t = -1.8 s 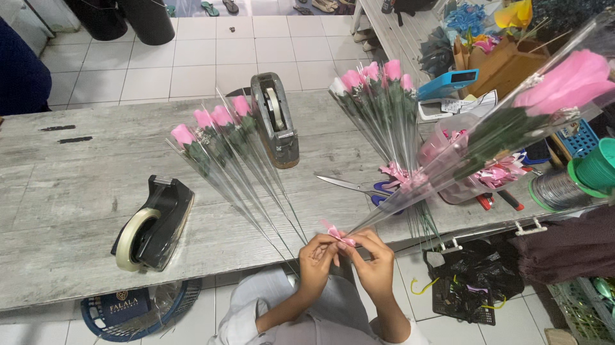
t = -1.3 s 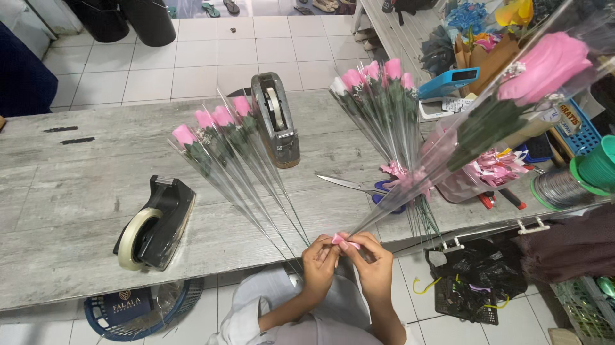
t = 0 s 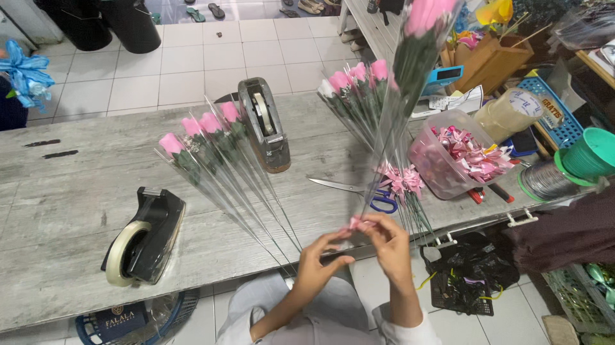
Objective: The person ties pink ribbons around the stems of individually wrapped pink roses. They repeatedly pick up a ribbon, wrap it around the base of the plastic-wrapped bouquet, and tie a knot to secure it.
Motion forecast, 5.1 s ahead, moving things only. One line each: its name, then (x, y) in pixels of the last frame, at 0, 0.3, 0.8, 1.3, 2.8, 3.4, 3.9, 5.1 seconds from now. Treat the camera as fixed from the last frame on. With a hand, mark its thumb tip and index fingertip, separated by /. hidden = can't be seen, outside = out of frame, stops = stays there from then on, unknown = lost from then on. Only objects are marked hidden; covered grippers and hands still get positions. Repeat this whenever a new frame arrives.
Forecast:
pink rose in clear sleeve with pink bow: (397, 110) (429, 94) (399, 127) stops
pink rose in clear sleeve: (211, 192) (211, 192) (211, 192) (190, 189) (371, 123) (347, 112) (369, 120) (363, 125)
left hand: (355, 260)/(348, 231) (279, 240)/(279, 232) (276, 243)/(259, 240) (250, 244)/(235, 243) (350, 235)/(345, 225) (355, 230)/(359, 225) (359, 236)/(365, 231) (360, 238)/(365, 235)
right hand: (359, 226)/(357, 218) (414, 179)/(413, 173) (413, 183)/(419, 174) (328, 234)/(326, 234) (523, 153)/(493, 150) (480, 152)/(468, 150) (478, 158)/(458, 160) (487, 157)/(477, 157)

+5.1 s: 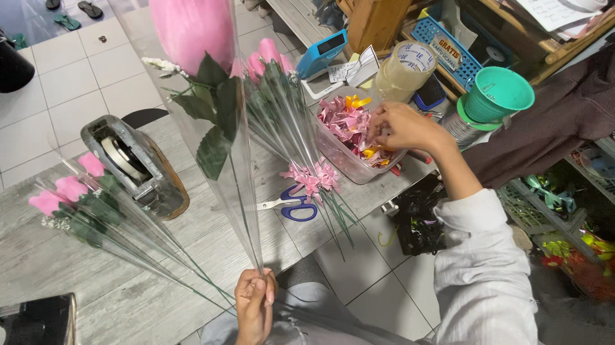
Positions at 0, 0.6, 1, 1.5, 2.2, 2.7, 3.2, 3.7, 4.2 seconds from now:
pink rose in clear sleeve: (226, 153) (217, 151) (220, 151) (223, 151) (241, 151) (237, 153) (232, 155) stops
right hand: (379, 139)/(370, 141) (389, 148)/(386, 152) (383, 151)/(382, 152) (383, 130)/(382, 136) (381, 163)/(394, 166) (372, 162)/(359, 163) (371, 152)/(374, 154) (359, 121)/(359, 120) (371, 105)/(364, 94)

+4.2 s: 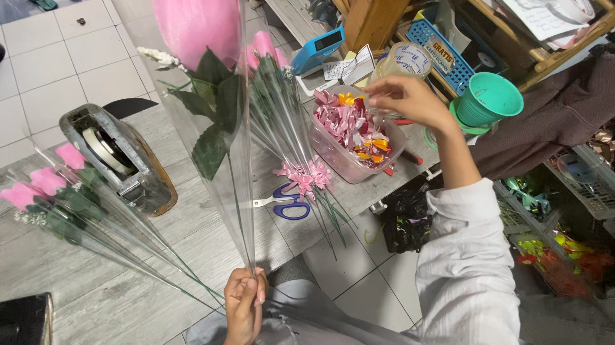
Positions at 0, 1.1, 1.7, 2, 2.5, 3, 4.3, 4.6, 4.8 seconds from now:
pink rose in clear sleeve: (226, 149) (218, 150) (232, 148) (232, 148) (230, 148) (244, 147) (267, 148) stops
right hand: (370, 104)/(364, 93) (376, 160)/(371, 170) (381, 129)/(373, 137) (372, 131)/(366, 131) (386, 127)/(384, 125) (375, 143)/(372, 142) (386, 126)/(386, 124) (391, 125)/(394, 122) (400, 129)/(403, 126)

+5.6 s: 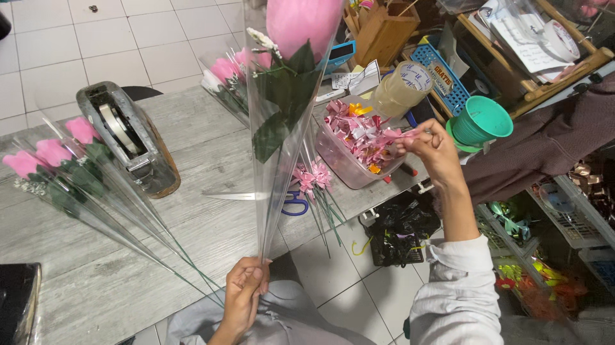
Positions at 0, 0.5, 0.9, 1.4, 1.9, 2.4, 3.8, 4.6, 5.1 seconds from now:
pink rose in clear sleeve: (278, 139) (278, 140) (290, 139) (295, 139) (303, 129) (284, 134) (210, 152) (205, 162) (218, 159)
pink ribbon bow: (401, 139) (398, 137) (397, 142) (395, 158) (421, 144) (313, 252) (178, 320) (166, 297) (175, 293)
left hand: (261, 270)/(266, 267) (259, 271)/(266, 266) (265, 271)/(269, 266) (267, 271)/(270, 266) (272, 264)/(277, 254) (298, 269)/(286, 254) (180, 287)/(185, 275) (177, 293)/(179, 289) (178, 292)/(175, 290)
right hand: (405, 141)/(415, 135) (394, 142)/(396, 136) (389, 144)/(400, 144) (386, 171)/(381, 164) (422, 149)/(429, 139) (313, 257)/(314, 246) (189, 313)/(181, 313) (161, 304)/(159, 304) (172, 299)/(171, 294)

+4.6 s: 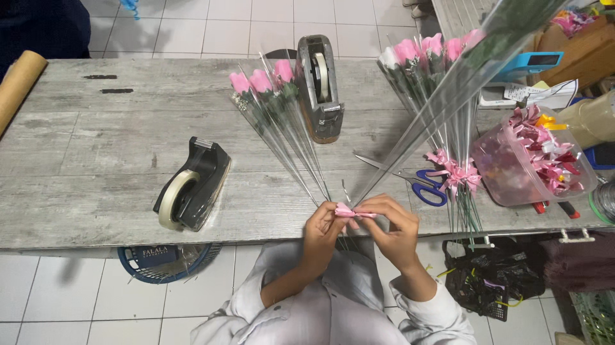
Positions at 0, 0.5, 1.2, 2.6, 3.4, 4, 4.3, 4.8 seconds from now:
pink rose in clear sleeve: (437, 110) (434, 115) (498, 152) (513, 142) (521, 154) (454, 110) (492, 136) (455, 118)
pink ribbon bow: (350, 212) (345, 214) (354, 223) (365, 229) (358, 227) (353, 225) (359, 231) (356, 230)
left hand: (349, 214)/(349, 213) (345, 215)/(340, 213) (356, 221)/(350, 222) (363, 227)/(357, 232) (361, 230)/(352, 233) (351, 222)/(346, 233) (355, 227)/(350, 237) (357, 226)/(353, 236)
right hand: (356, 212)/(357, 211) (345, 217)/(346, 213) (358, 226)/(346, 215) (368, 231)/(367, 226) (363, 230)/(363, 229) (359, 232)/(365, 229) (361, 233)/(362, 233) (368, 230)/(369, 234)

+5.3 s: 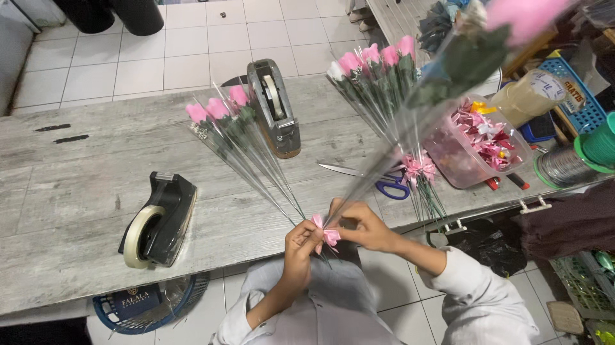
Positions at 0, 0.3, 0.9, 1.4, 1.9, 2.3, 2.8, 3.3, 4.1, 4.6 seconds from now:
pink rose in clear sleeve: (408, 123) (400, 115) (424, 126) (366, 111) (378, 123) (403, 111) (460, 85) (432, 100) (436, 96) (436, 96)
pink ribbon bow: (326, 232) (326, 236) (329, 233) (328, 231) (344, 234) (386, 214) (448, 167) (427, 164) (434, 163) (434, 163)
left hand: (323, 228)/(321, 241) (325, 231)/(322, 244) (326, 231)/(323, 243) (325, 230)/(321, 241) (342, 234)/(339, 244) (384, 212)/(379, 216) (433, 195)/(432, 183) (301, 198)/(287, 196) (284, 213)/(276, 214) (292, 225)/(285, 221)
right hand: (327, 232)/(329, 233) (333, 238)/(337, 235) (331, 231)/(331, 228) (335, 228)/(332, 230) (347, 238)/(345, 251) (378, 225)/(384, 220) (437, 181)/(443, 169) (433, 179)/(435, 170) (495, 160)/(503, 152) (501, 158)/(497, 159)

